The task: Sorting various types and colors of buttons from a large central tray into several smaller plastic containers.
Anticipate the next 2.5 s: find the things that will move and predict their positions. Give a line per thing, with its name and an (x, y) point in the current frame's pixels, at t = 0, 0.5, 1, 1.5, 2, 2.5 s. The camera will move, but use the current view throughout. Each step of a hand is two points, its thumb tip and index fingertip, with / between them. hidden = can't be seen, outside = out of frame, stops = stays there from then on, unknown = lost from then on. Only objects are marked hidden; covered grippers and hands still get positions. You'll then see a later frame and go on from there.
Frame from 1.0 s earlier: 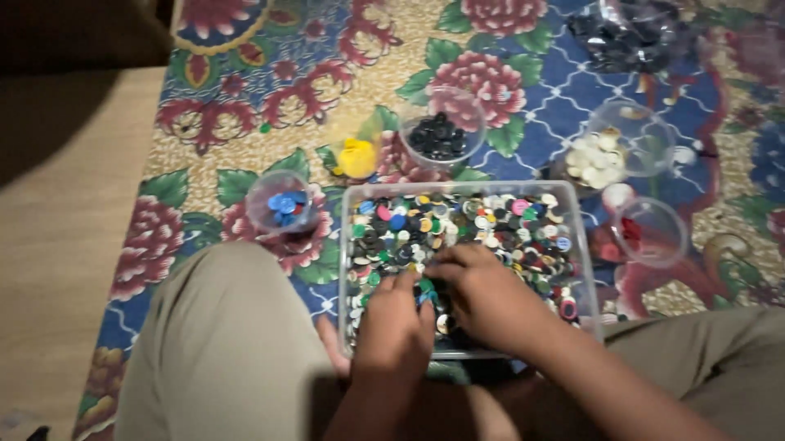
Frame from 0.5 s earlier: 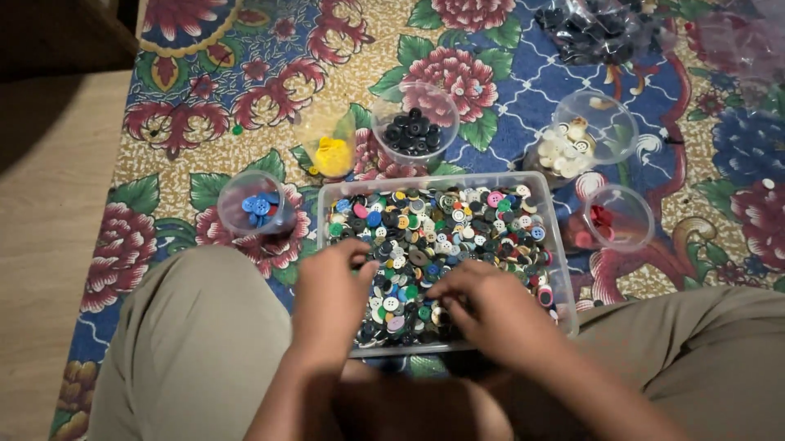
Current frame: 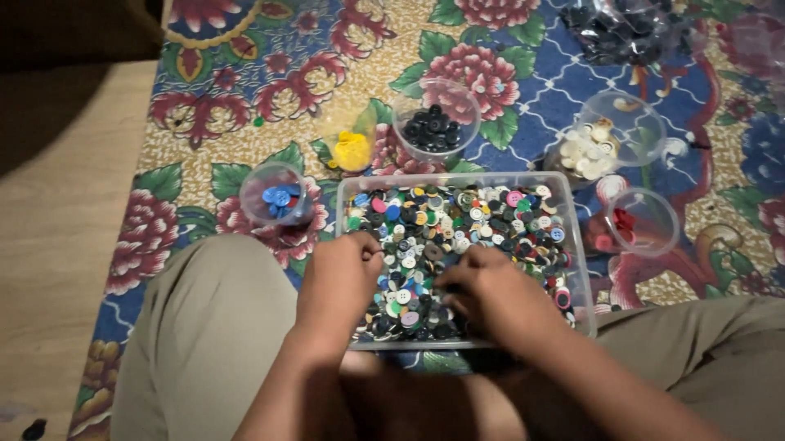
small black button: hidden hidden hidden (470, 282) (488, 289) (487, 288)
small dark buttons: (368, 255) (358, 274) (365, 281) (373, 287) (380, 293) hidden
left hand: (380, 261)/(377, 259) (369, 287)/(376, 275) (366, 316)/(376, 320) (382, 302)/(382, 319) (385, 316)/(391, 309) (469, 299)/(482, 276)
right hand: (456, 307)/(449, 291) (432, 302)/(434, 307) (462, 333)/(448, 324) (478, 288)/(472, 281) (503, 289)/(478, 277) (483, 263)/(458, 266)

